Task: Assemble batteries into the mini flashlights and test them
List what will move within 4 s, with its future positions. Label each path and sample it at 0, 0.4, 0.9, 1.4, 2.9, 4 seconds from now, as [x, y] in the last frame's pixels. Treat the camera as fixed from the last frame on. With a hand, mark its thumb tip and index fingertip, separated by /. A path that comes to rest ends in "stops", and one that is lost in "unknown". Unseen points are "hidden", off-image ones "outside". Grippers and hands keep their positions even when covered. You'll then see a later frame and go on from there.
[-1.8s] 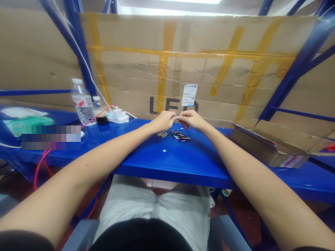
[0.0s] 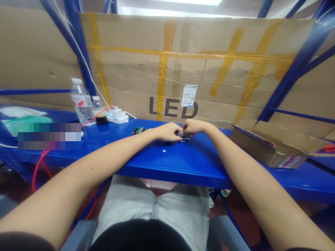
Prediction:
blue mini flashlight: [183, 127] [183, 126] [179, 120] [178, 121] [178, 118] [175, 115]
metal keychain clip: [179, 134] [179, 137] [173, 114] [174, 115] [175, 116] hidden
left hand: [180, 139]/[180, 139] [178, 141]/[176, 143] [176, 116]/[174, 121] [175, 115]/[173, 119] [175, 118]/[178, 119] [171, 116]/[173, 115]
right hand: [187, 135]/[186, 136] [184, 133]/[186, 134] [177, 118]/[176, 123] [178, 121]/[176, 121] [177, 123]/[178, 121] [179, 119]/[179, 120]

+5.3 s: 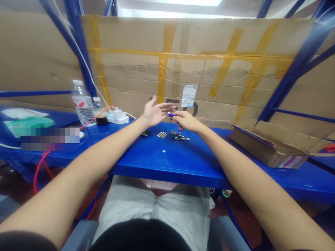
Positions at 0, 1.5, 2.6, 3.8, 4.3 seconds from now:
left hand: [167, 98]/[175, 106] [158, 96]/[175, 105] stops
right hand: [172, 118]/[170, 120] [169, 122]/[164, 121] [168, 122]/[162, 121] [169, 121]/[163, 119] [169, 121]/[163, 117]

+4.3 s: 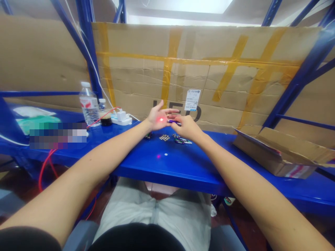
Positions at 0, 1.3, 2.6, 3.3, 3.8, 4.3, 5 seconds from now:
blue mini flashlight: [173, 121] [173, 125] [171, 131] [167, 130] stops
left hand: [162, 100]/[179, 110] [168, 126]/[168, 126] [167, 133]/[169, 135] [146, 139]/[155, 135] [178, 131]/[184, 119] [166, 135]/[164, 135] [158, 131]/[160, 132]
right hand: [172, 124]/[166, 120] [179, 128]/[175, 126] [186, 129]/[181, 130] [182, 131]/[177, 132] [176, 126]/[177, 129] [175, 129]/[176, 131] [174, 130]/[174, 131]

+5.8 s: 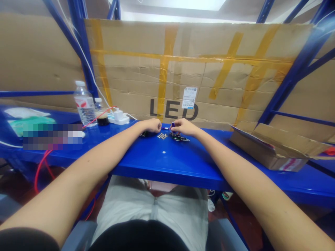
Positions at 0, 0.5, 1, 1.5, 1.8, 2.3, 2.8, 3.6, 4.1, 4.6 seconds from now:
silver button cell battery: [160, 127] [161, 127] [173, 118] hidden hidden hidden hidden hidden hidden hidden
left hand: [156, 133]/[158, 133] [157, 132]/[159, 133] [172, 121]/[173, 122] [175, 122]/[176, 124] [175, 122]/[176, 124] [175, 122]/[176, 123] [175, 122]/[175, 124] [161, 132]/[163, 134] [157, 133]/[159, 134] [161, 127]/[163, 127]

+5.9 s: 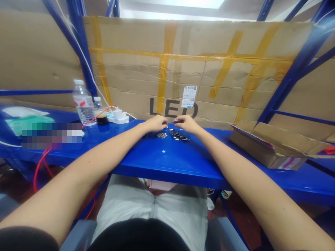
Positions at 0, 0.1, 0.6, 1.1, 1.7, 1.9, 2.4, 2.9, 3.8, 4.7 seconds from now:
small flashlight end cap: hidden hidden hidden hidden hidden hidden hidden [172, 130] [169, 115] [172, 116]
silver button cell battery: hidden hidden [161, 131] [162, 128] [174, 119] [174, 119] hidden hidden hidden hidden
left hand: [167, 126]/[166, 128] [166, 131]/[164, 133] [160, 132]/[162, 132] [157, 132]/[159, 133] [173, 121]/[176, 119] [173, 121]/[176, 119] [168, 123]/[172, 125] [167, 130]/[174, 132] [170, 117]/[170, 118] [172, 117]/[172, 118]

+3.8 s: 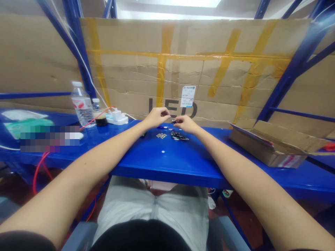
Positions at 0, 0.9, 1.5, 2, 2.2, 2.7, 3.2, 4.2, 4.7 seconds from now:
small flashlight end cap: [169, 115] [172, 116] [172, 115] [173, 118] [174, 119] [174, 119] [173, 115] [175, 120] [175, 119]
left hand: [169, 117]/[170, 118] [171, 116]/[172, 117] [173, 114]/[172, 115] [172, 119]/[173, 118] [173, 120]/[174, 118] [173, 120]/[173, 119] [174, 116]/[173, 116] [175, 121]/[177, 120] [174, 119]/[174, 119]
right hand: [172, 126]/[171, 124] [176, 119]/[174, 118] [175, 115]/[174, 118] [176, 117]/[178, 123] [175, 118]/[177, 123] [174, 118]/[179, 123] [175, 117]/[175, 120] [176, 120]/[179, 124] [175, 118]/[180, 123]

